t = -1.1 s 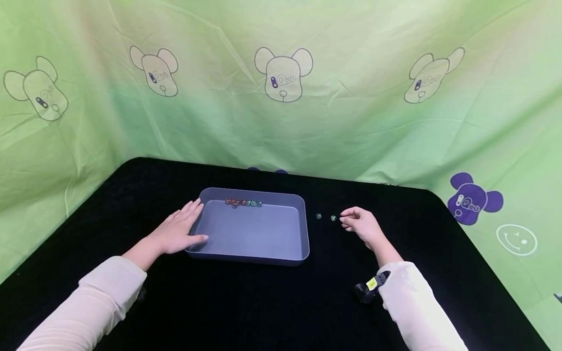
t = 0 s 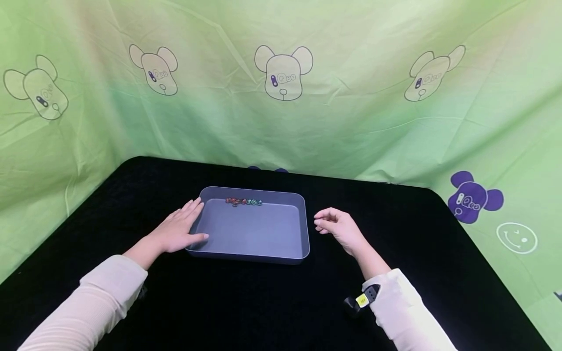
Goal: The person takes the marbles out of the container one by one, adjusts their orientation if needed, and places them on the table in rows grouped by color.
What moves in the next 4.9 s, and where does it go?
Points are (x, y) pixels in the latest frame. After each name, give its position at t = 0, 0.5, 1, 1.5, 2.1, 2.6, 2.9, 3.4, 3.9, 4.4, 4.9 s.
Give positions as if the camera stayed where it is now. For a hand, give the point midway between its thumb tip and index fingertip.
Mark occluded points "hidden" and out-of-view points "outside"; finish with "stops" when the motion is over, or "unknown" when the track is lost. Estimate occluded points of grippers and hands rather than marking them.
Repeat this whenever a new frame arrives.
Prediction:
right hand: (330, 220) (319, 221) (313, 220) (299, 218) (288, 216) (283, 211) (280, 209) (277, 204) (276, 201) stops

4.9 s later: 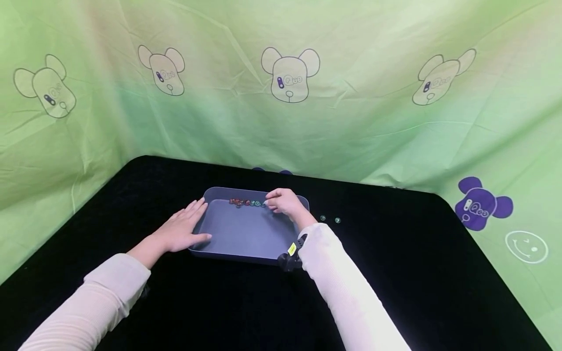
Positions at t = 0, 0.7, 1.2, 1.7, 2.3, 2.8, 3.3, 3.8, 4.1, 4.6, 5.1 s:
dark green glass marble: (263, 205) (263, 205) (263, 205) (263, 205) (263, 203) (264, 204) (264, 205) (268, 204) (270, 204) (272, 204) (276, 208)
right hand: (280, 201) (284, 199) (281, 205) (277, 206) (279, 207) (279, 209) (281, 211) (283, 207) (286, 207) (287, 206) (292, 210)

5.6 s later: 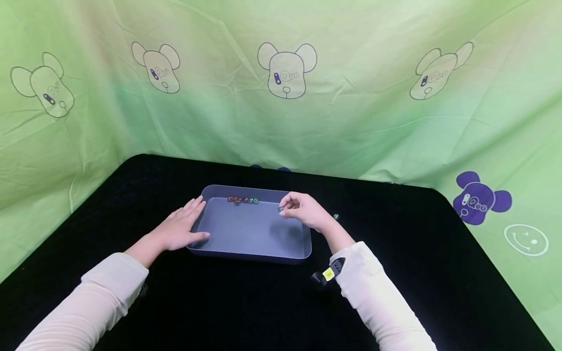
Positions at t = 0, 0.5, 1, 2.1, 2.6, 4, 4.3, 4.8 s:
dark green glass marble: (280, 209) (292, 211) (303, 212) (324, 217) (335, 218) (356, 219) (356, 218) (351, 217)
right hand: (296, 211) (308, 213) (318, 214) (339, 219) (349, 220) (371, 220) (370, 219) (366, 218)

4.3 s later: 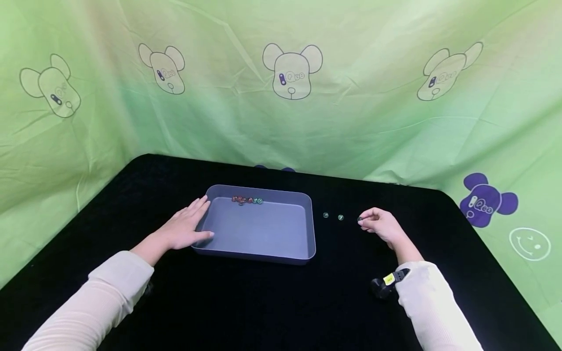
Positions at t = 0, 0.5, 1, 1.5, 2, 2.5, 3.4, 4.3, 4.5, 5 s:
right hand: (375, 220) (371, 219) (369, 218) (369, 219) (370, 219) (373, 222) (357, 227) (339, 225) (336, 225) (325, 223)

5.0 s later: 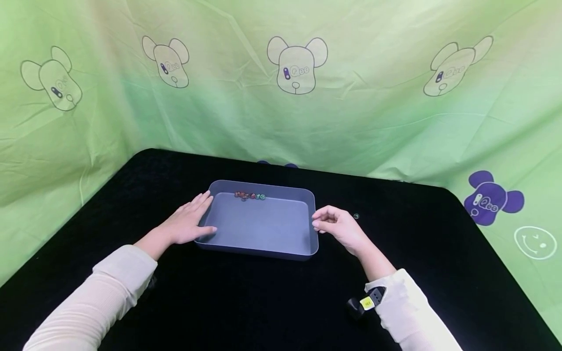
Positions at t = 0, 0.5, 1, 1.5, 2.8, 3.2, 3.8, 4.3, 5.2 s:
right hand: (328, 221) (318, 218) (309, 216) (304, 212) (290, 202) (289, 199) (285, 193) stops

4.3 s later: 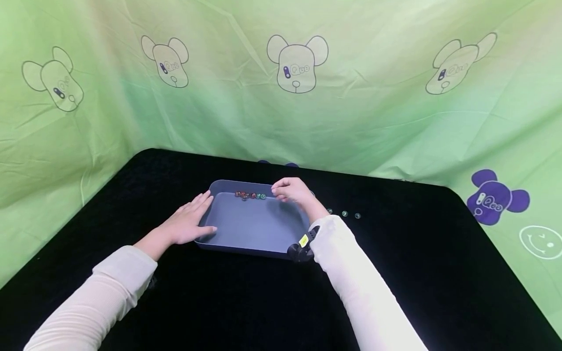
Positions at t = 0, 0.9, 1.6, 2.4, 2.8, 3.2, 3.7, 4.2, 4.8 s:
right hand: (287, 190) (283, 189) (278, 197) (278, 199) (279, 199) (279, 201) (280, 203) (279, 203) (281, 199)

